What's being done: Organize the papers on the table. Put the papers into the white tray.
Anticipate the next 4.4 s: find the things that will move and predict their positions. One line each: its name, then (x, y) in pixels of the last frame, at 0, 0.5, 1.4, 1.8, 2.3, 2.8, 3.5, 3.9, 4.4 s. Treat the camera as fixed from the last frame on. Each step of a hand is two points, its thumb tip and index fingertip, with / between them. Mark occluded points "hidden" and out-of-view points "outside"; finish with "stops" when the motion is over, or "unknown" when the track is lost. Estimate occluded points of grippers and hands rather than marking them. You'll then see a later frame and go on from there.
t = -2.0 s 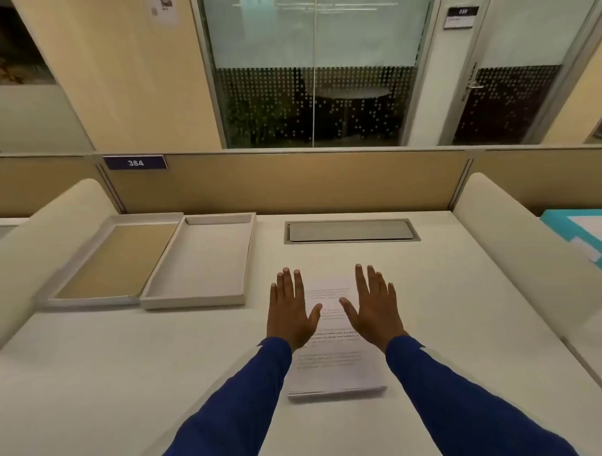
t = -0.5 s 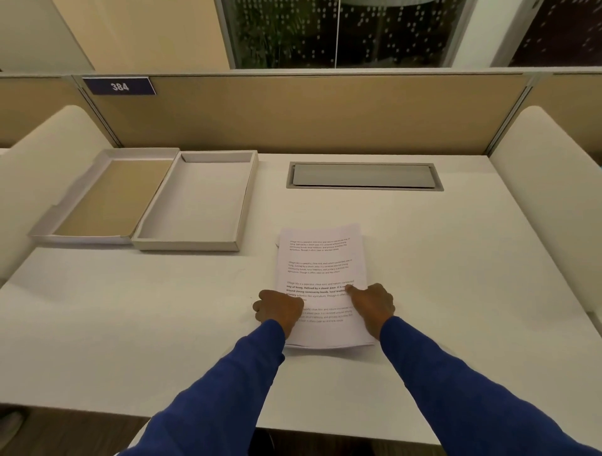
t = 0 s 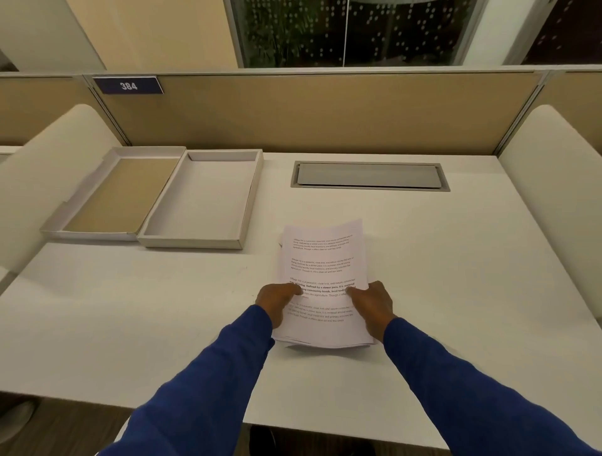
stack of printed white papers: (325, 282) (324, 282) (321, 244) (319, 255) (313, 257) (311, 255) (318, 254) (321, 255) (323, 254)
left hand: (302, 296)/(296, 296) (304, 293)/(303, 293) (290, 267)/(294, 245) (303, 279)/(287, 251) (258, 188)/(273, 209) (265, 201)/(280, 201) (298, 243)/(289, 219) (292, 243)/(285, 221) (284, 247)/(279, 230)
right hand: (348, 289)/(357, 289) (349, 284)/(361, 282) (352, 259)/(357, 244) (334, 278)/(349, 251) (381, 194)/(369, 196) (361, 214)/(364, 202) (340, 242)/(349, 217) (350, 244)/(360, 223) (359, 255)/(363, 232)

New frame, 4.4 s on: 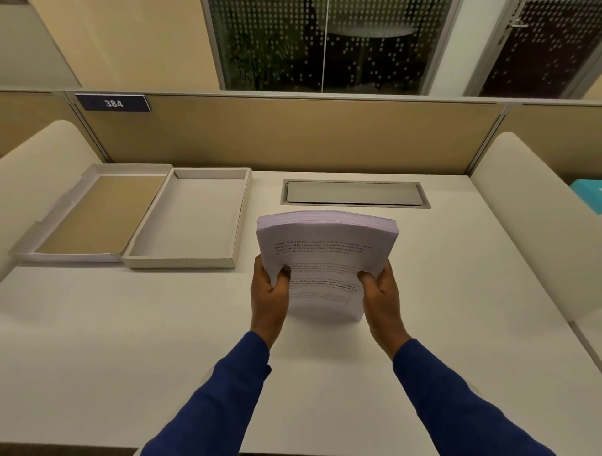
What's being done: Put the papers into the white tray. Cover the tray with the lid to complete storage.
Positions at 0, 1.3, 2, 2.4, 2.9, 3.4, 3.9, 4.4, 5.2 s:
stack of printed white papers: (325, 271) (256, 267) (190, 211) (196, 211) (194, 211) (193, 213) (193, 213) (193, 213) hidden
green and white box lid with brown lining: (100, 212) (100, 212) (100, 212) (100, 212) (100, 212) (100, 212) (98, 209) (90, 164) (190, 199)
left hand: (286, 265)/(282, 248) (225, 284)/(221, 262) (153, 233)/(160, 224) (162, 233)/(165, 225) (164, 227)/(157, 222) (86, 245)/(94, 265) (102, 246)/(98, 249) (102, 224)/(73, 211) (156, 252)/(154, 228)
right hand: (360, 271)/(362, 248) (290, 265)/(286, 257) (209, 225)/(214, 218) (210, 228)/(219, 224) (206, 217)/(229, 212) (228, 237)/(246, 231) (232, 243)/(244, 233) (231, 245)/(243, 234) (235, 226)/(234, 230)

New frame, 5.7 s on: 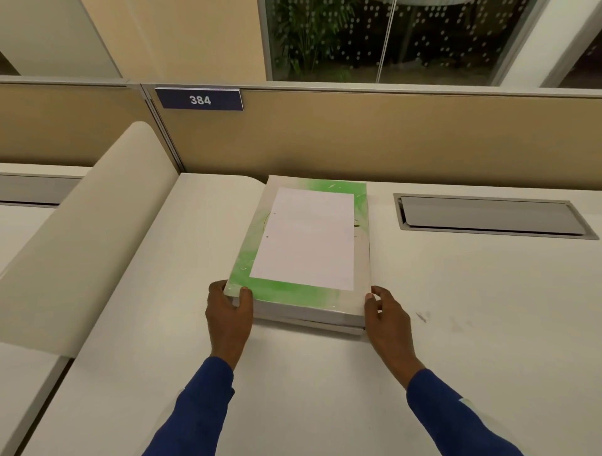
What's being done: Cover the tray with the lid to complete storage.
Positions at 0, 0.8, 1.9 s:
left hand: (243, 289)/(236, 286) (245, 308)/(237, 277) (275, 293)/(244, 272)
right hand: (371, 295)/(371, 286) (352, 314)/(372, 283) (370, 315)/(387, 278)

